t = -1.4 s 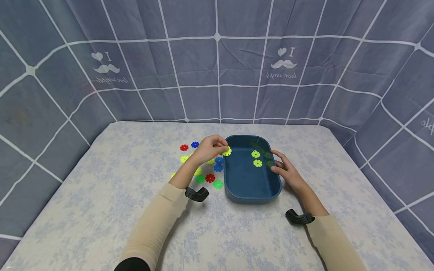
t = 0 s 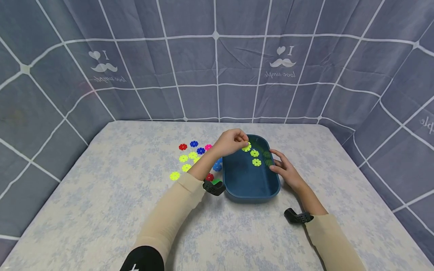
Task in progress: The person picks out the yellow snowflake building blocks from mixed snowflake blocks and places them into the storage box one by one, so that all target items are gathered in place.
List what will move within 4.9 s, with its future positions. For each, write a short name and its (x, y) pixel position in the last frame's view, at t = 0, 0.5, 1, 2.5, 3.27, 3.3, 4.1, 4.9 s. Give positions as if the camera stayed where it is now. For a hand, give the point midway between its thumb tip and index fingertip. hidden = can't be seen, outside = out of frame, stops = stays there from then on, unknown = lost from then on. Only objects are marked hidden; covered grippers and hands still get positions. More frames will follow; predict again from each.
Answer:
yellow snowflake block: (247, 147) (255, 145) (260, 151) (257, 170) stops
left hand: (246, 143) (254, 140) (261, 147) (257, 167) (256, 166) (256, 166) (258, 161) (249, 150)

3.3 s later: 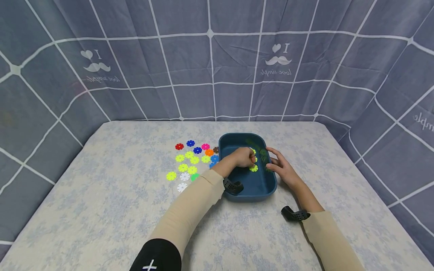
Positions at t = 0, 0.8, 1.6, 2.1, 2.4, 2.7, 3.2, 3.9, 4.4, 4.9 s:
left hand: (253, 165) (255, 160) (245, 149) (231, 143) (220, 144) (213, 146) (201, 149) (178, 152) (176, 155) (177, 159)

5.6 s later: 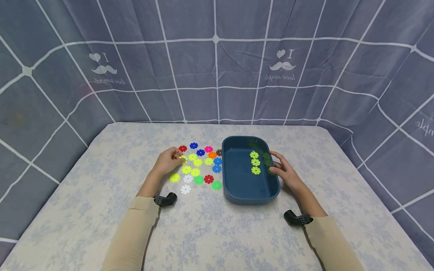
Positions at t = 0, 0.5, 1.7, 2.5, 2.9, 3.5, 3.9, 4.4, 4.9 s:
yellow snowflake block: (183, 158) (186, 157) (201, 152) (217, 151) (226, 151) (239, 155) (246, 159) (253, 166) (254, 174)
left hand: (181, 158) (184, 153) (200, 149) (215, 147) (225, 147) (238, 152) (246, 156) (254, 163) (256, 173)

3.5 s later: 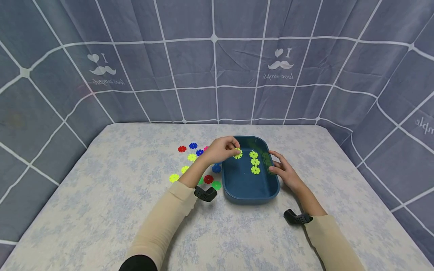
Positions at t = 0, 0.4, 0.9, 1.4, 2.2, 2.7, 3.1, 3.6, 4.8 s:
yellow snowflake block: (238, 154) (245, 158) (252, 165) (253, 174) (256, 178) stops
left hand: (237, 151) (245, 156) (253, 162) (255, 172) (256, 177) (257, 179) (257, 180) (258, 179) (253, 167)

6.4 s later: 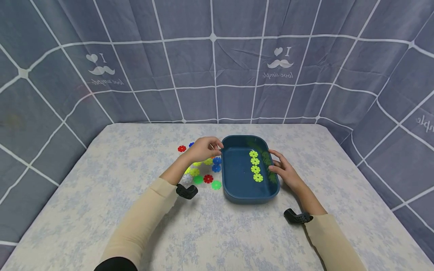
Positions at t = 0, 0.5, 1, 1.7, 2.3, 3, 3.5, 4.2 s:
left hand: (220, 151) (209, 152) (198, 152) (189, 155) (189, 157) (188, 155) (186, 153) (190, 151)

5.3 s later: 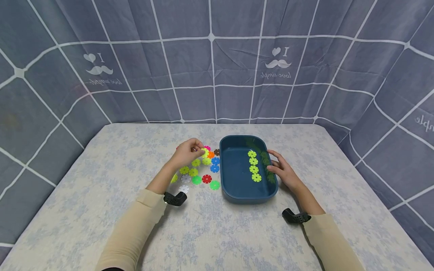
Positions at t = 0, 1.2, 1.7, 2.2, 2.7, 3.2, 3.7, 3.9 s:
yellow snowflake block: (204, 154) (225, 159) (234, 163) (243, 167) (248, 172) (254, 177) (258, 181) (259, 184)
left hand: (201, 150) (222, 157) (232, 161) (240, 165) (247, 170) (254, 174) (258, 179) (259, 181)

